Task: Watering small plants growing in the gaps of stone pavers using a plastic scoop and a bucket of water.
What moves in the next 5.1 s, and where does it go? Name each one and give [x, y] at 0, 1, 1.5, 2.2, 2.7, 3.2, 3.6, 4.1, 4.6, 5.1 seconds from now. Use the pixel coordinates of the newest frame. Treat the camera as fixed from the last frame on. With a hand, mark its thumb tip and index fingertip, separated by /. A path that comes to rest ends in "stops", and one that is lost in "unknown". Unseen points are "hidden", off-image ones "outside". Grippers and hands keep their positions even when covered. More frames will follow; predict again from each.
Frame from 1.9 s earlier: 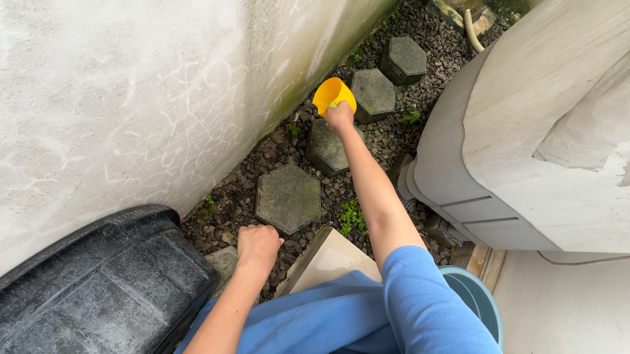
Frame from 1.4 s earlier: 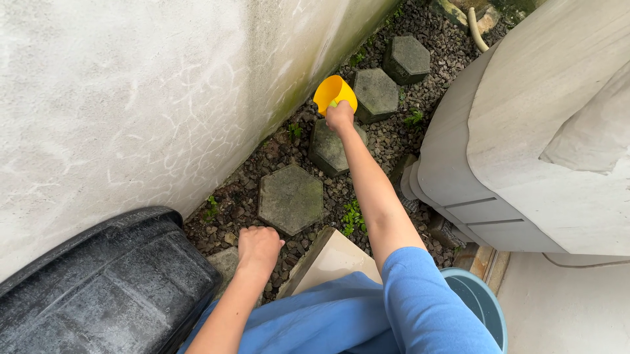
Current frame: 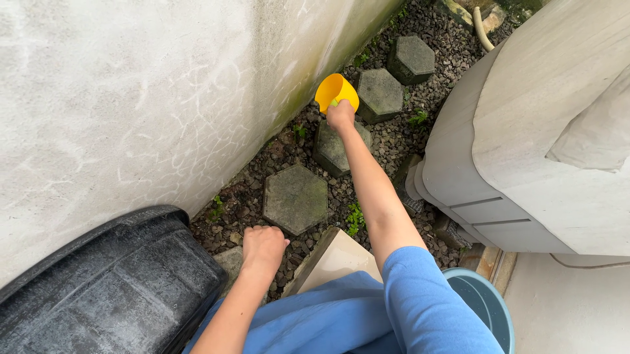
yellow plastic scoop: [337, 93] [337, 93] [322, 97] [320, 104] [329, 117] [336, 103] [335, 100] [331, 97] [331, 93] [328, 92]
right hand: [333, 106]/[334, 110] [333, 106]/[335, 110] [320, 109]/[323, 112] [322, 115]/[322, 117] [330, 128]/[334, 128] [336, 115]/[339, 115] [333, 112]/[338, 112] [331, 109]/[337, 107] [330, 106]/[337, 101] [327, 105]/[334, 100]

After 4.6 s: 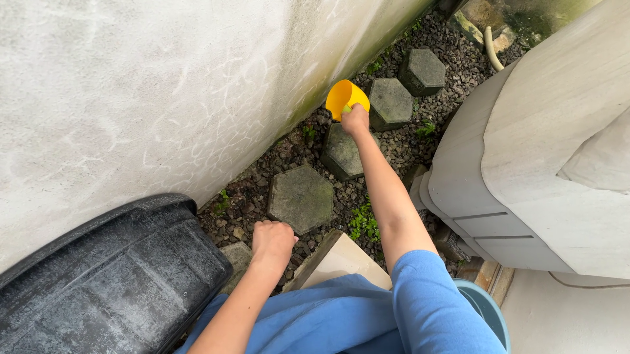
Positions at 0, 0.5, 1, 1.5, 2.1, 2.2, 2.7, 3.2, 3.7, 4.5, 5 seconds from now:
yellow plastic scoop: [346, 99] [343, 99] [347, 96] [349, 95] [331, 109] [325, 113] [279, 155] [246, 171] [308, 132] [342, 93] [370, 92]
left hand: [295, 239]/[277, 241] [296, 241]/[279, 243] [297, 241]/[278, 243] [297, 241]/[279, 244] [298, 243]/[281, 244] [300, 247]/[286, 249] [300, 251]/[298, 259] [298, 259]/[303, 260] [293, 257]/[298, 258] [297, 254]/[300, 260] [310, 259]/[311, 266]
right hand: [344, 113]/[351, 108] [341, 111]/[348, 107] [345, 111]/[353, 106] [346, 110]/[354, 105] [326, 125]/[335, 119] [323, 128]/[332, 121] [286, 156]/[291, 154] [252, 170]/[257, 169] [317, 131]/[320, 143] [341, 120]/[344, 107] [366, 132]/[370, 126]

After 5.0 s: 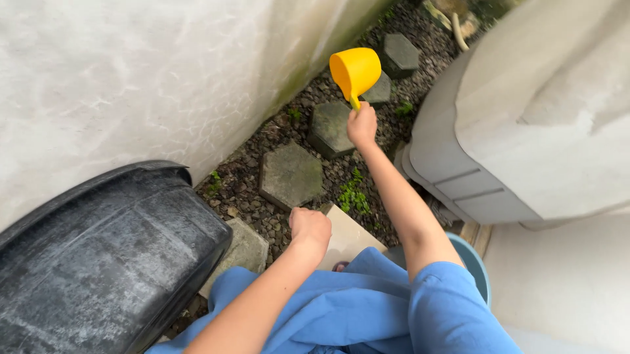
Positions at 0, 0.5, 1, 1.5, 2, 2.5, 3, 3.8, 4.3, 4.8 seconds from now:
yellow plastic scoop: [355, 74] [459, 132] [533, 246] [460, 293] [425, 291] [436, 304] [517, 284] [454, 206] [435, 208] [419, 208]
blue plastic bucket: [467, 267] [467, 267] [480, 303] [472, 310] [482, 330] [468, 304] [458, 306] stops
left hand: [310, 233]/[312, 239] [371, 241]/[356, 235] [443, 265]/[417, 237] [428, 268]/[436, 262] [454, 295]/[465, 286] [436, 271]/[436, 264] [434, 288]/[413, 276] unknown
right hand: [354, 112]/[357, 107] [454, 163]/[450, 164] [532, 281]/[531, 283] [464, 318]/[471, 318] [416, 314]/[413, 314] [445, 313]/[443, 324] [523, 308]/[517, 316] [451, 215]/[444, 220] [432, 217]/[428, 222] [413, 219]/[413, 223]

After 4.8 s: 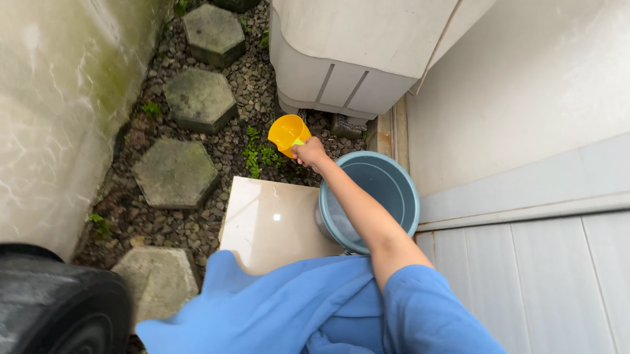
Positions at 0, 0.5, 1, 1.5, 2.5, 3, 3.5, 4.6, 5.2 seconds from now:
left hand: outside/[292, 353] [296, 282]/[282, 275] [291, 281]/[276, 269] [295, 280]/[281, 267] [299, 282]/[284, 268] [296, 284]/[281, 270] [296, 284]/[281, 269] stops

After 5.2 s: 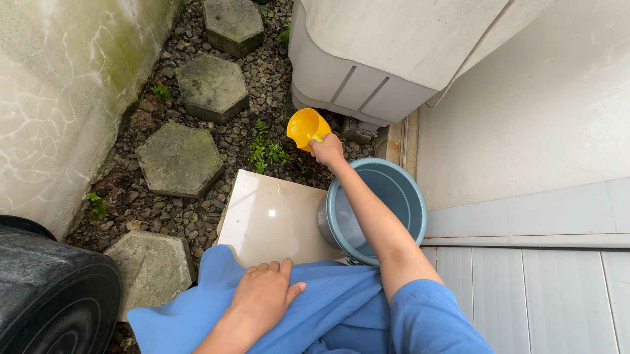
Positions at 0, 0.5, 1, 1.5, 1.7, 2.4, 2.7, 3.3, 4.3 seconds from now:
left hand: [303, 283]/[287, 267] [277, 288]/[287, 286] [354, 277]/[347, 254] [324, 257]/[312, 242] [322, 253]/[311, 234] [321, 264]/[308, 236] [320, 263]/[307, 236] [320, 263]/[308, 235] [320, 262]/[311, 239]
right hand: [310, 141]/[312, 151] [307, 140]/[307, 146] [301, 141]/[302, 142] [301, 140]/[303, 141] [301, 138]/[303, 138] [305, 134]/[306, 135] [305, 133]/[306, 133] [305, 135]/[306, 135] [315, 140]/[314, 144]

